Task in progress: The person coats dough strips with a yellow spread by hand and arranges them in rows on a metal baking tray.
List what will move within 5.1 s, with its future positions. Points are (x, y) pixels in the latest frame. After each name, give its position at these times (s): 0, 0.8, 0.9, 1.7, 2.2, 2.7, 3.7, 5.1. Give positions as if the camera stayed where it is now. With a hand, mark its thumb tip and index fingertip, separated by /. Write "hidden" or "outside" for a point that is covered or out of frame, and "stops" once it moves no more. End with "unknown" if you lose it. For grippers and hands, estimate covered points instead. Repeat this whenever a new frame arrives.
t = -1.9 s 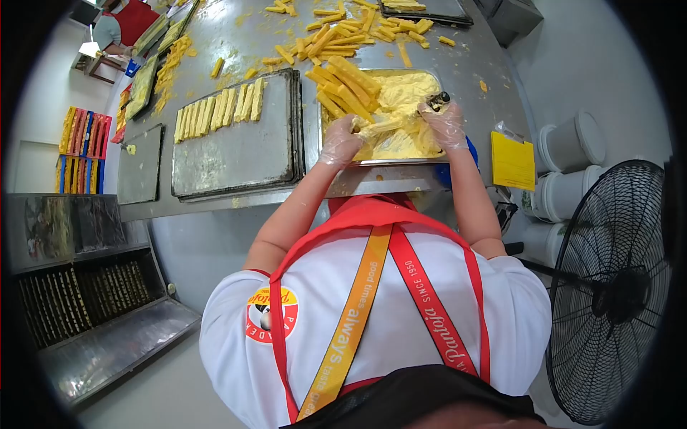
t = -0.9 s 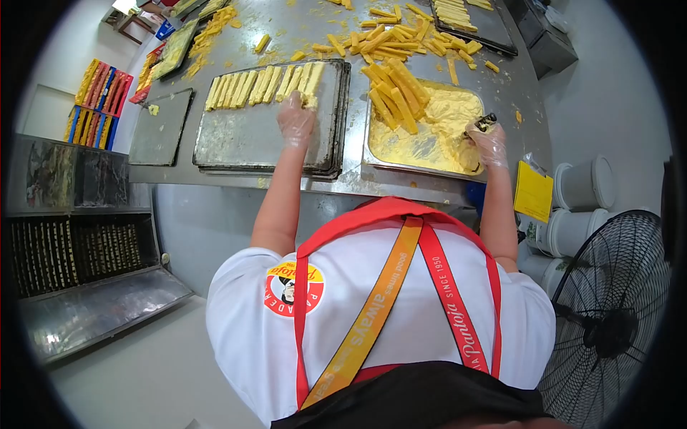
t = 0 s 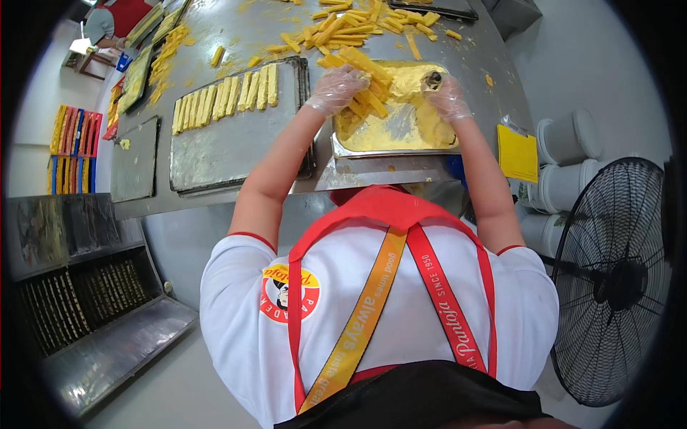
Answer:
black-handled spatula: (433, 82) (447, 95) (442, 95) (447, 85) (451, 100) (414, 122) (444, 91) (443, 94)
yellow dough strip: (367, 94) (393, 109) (394, 110) (396, 114) (322, 98) (283, 80) stops
yellow dough strip: hidden hidden hidden hidden hidden hidden (372, 92) (385, 115)
left hand: (352, 89)/(365, 82) (377, 116)/(374, 101) (378, 118)/(375, 102) (370, 124)/(376, 117) (311, 120)/(307, 116) (284, 104)/(275, 99) (364, 87)/(360, 80) (366, 125)/(363, 118)
right hand: (420, 94)/(422, 87) (430, 95)/(430, 92) (427, 97)/(424, 98) (429, 93)/(432, 91) (435, 103)/(439, 99) (405, 123)/(409, 116) (432, 98)/(437, 91) (429, 95)/(433, 87)

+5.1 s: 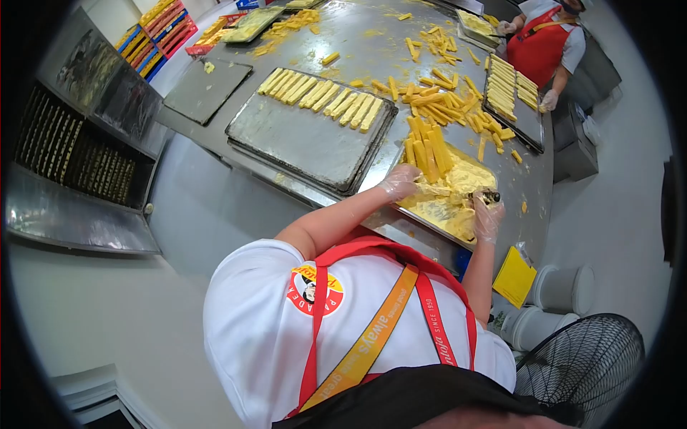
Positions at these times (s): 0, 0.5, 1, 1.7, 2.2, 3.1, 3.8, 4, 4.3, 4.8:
black-handled spatula: (486, 197) (483, 203) (470, 192) (491, 192) (458, 191) (487, 195) (486, 210) (486, 206) (479, 202) (458, 190)
yellow dough strip: (434, 190) (328, 130) (241, 117) stops
yellow dough strip: hidden hidden hidden hidden (433, 163) (445, 188) (297, 119) (251, 118) stops
left hand: (417, 188)/(417, 182) (313, 142)/(306, 136) (231, 131)/(227, 128) (299, 129)/(276, 101) (430, 176)/(434, 174) (424, 189)/(430, 181) (284, 132)/(282, 130) (241, 130)/(239, 130) (241, 134)/(233, 133) (368, 136)/(363, 124)
right hand: (475, 192)/(481, 188) (474, 196)/(477, 194) (459, 190)/(463, 187) (476, 193)/(482, 192) (455, 195)/(458, 187) (476, 193)/(478, 193) (475, 200)/(477, 201) (475, 197)/(480, 196) (469, 194)/(473, 193) (450, 191)/(452, 186)

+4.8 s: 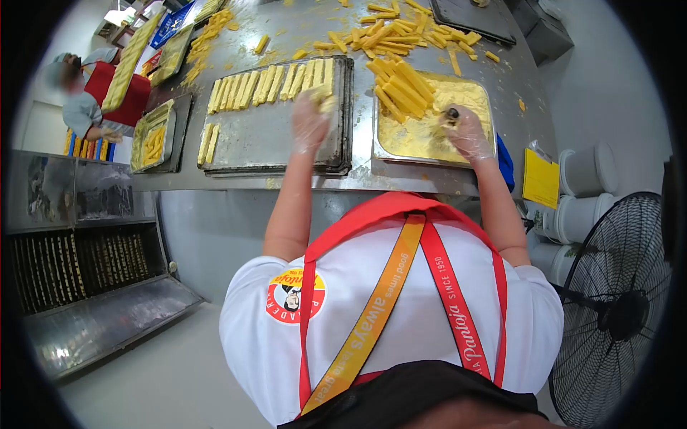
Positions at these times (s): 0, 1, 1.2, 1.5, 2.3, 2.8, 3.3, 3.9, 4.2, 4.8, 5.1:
black-handled spatula: (451, 116) (489, 108) (482, 109) (485, 114) (479, 113) (477, 118) (475, 104) (479, 119) (484, 109) stops
yellow dough strip: hidden (432, 119) (432, 117) (425, 115) (417, 129) (220, 142) stops
yellow dough strip: hidden (409, 97) (409, 97) (409, 97) (409, 97) (409, 97) (409, 97) (433, 105) (433, 114) (430, 116) (429, 123)
left hand: (333, 102)/(323, 92) (412, 122)/(415, 108) (414, 121)/(416, 108) (416, 124)/(409, 108) (406, 134)/(398, 126) (217, 160)/(213, 161) (334, 102)/(322, 90) (412, 113)/(419, 99) (415, 123)/(421, 104) (416, 121)/(410, 111) (416, 127)/(408, 120)
right hand: (443, 120)/(443, 114) (474, 111)/(480, 105) (466, 110)/(467, 107) (469, 113)/(468, 109) (465, 116)/(466, 118) (463, 121)/(472, 111) (468, 109)/(474, 100) (471, 131)/(471, 125) (471, 112)/(472, 105) (467, 111)/(470, 105) (471, 113)/(477, 112)

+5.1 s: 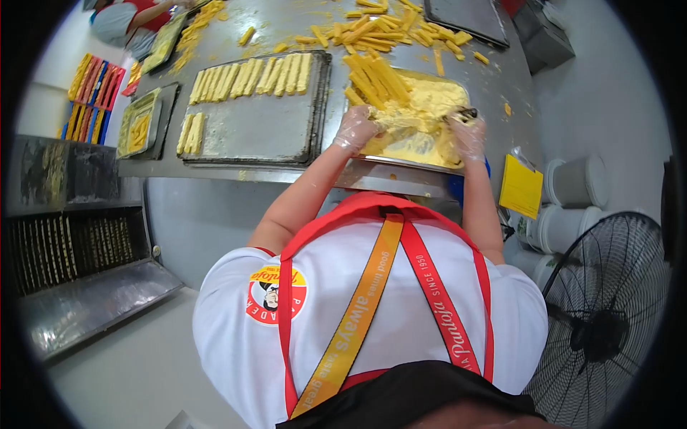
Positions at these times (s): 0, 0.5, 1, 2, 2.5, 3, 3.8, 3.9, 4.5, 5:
black-handled spatula: (465, 115) (457, 113) (454, 109) (451, 110) (453, 108) (447, 109) (420, 114) (451, 101) (449, 125) (456, 107)
yellow dough strip: (399, 123) (206, 133) stops
yellow dough strip: hidden hidden hidden (401, 113) (383, 118) (211, 132) stops
yellow dough strip: hidden hidden hidden hidden hidden hidden (372, 93) (373, 93) (392, 123) (398, 115)
left hand: (385, 127)/(378, 119) (202, 144)/(198, 145) (305, 99)/(296, 86) (384, 123)/(387, 105) (366, 125)/(364, 111) (208, 147)/(202, 145) (356, 87)/(363, 81) (356, 85)/(363, 81) (372, 124)/(372, 116) (381, 123)/(383, 104)
right hand: (447, 114)/(454, 114) (444, 111)/(451, 108) (434, 118)/(439, 112) (434, 111)/(436, 107) (439, 112)/(444, 109) (431, 110)/(437, 108) (410, 123)/(410, 115) (438, 107)/(442, 101) (441, 131)/(442, 126) (438, 110)/(444, 105)

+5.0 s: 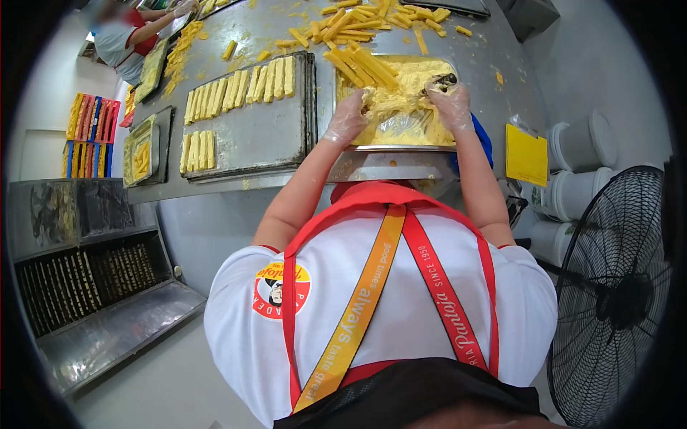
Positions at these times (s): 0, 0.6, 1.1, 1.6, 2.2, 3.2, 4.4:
black-handled spatula: (442, 83) (430, 87) (434, 89) (414, 102) (436, 81) (438, 80) (434, 85)
yellow dough strip: (386, 101) (381, 108) (219, 145) stops
yellow dough strip: hidden hidden hidden hidden (346, 72) (384, 101) (224, 143)
left hand: (371, 111)/(369, 92) (358, 119)/(357, 113) (218, 163)/(213, 163) (239, 137)/(224, 131) (336, 62)/(330, 62) (373, 110)/(364, 91) (225, 163)/(222, 163)
right hand: (425, 89)/(430, 83) (417, 95)/(420, 90) (418, 92)/(424, 89) (400, 111)/(403, 109) (426, 88)/(429, 83) (422, 87)/(425, 86) (418, 88)/(423, 84)

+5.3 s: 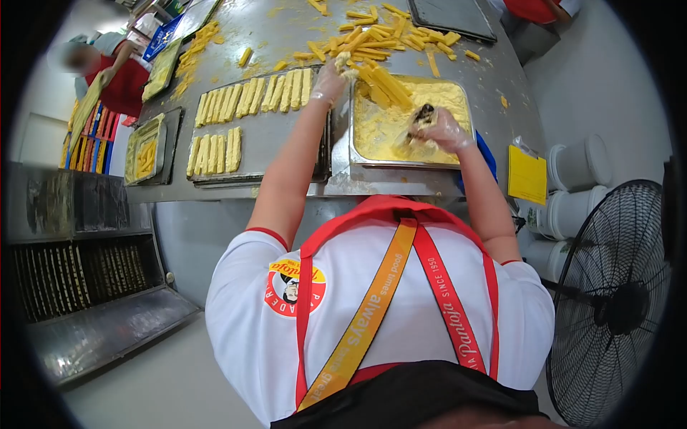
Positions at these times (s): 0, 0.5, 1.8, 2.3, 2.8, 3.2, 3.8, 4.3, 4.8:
black-handled spatula: (423, 115) (458, 107) (442, 103) (447, 106) (423, 121) (428, 112) (443, 121) (446, 97) (449, 102)
yellow dough strip: (363, 75) (371, 98) (390, 122) (247, 145) stops
yellow dough strip: hidden hidden hidden hidden hidden (388, 90) (396, 105) (397, 113) (395, 119)
left hand: (357, 72)/(347, 57) (359, 93)/(354, 84) (378, 131)/(370, 125) (246, 162)/(241, 164) (259, 151)/(242, 146) (372, 86)/(383, 72) (375, 105)/(378, 93) (375, 123)/(378, 104) (377, 128)/(373, 118)
right hand: (413, 129)/(415, 124) (451, 114)/(452, 108) (425, 108)/(424, 106) (431, 109)/(435, 107) (411, 133)/(411, 130) (421, 126)/(421, 122) (438, 131)/(442, 119) (431, 105)/(430, 102) (436, 107)/(440, 105)

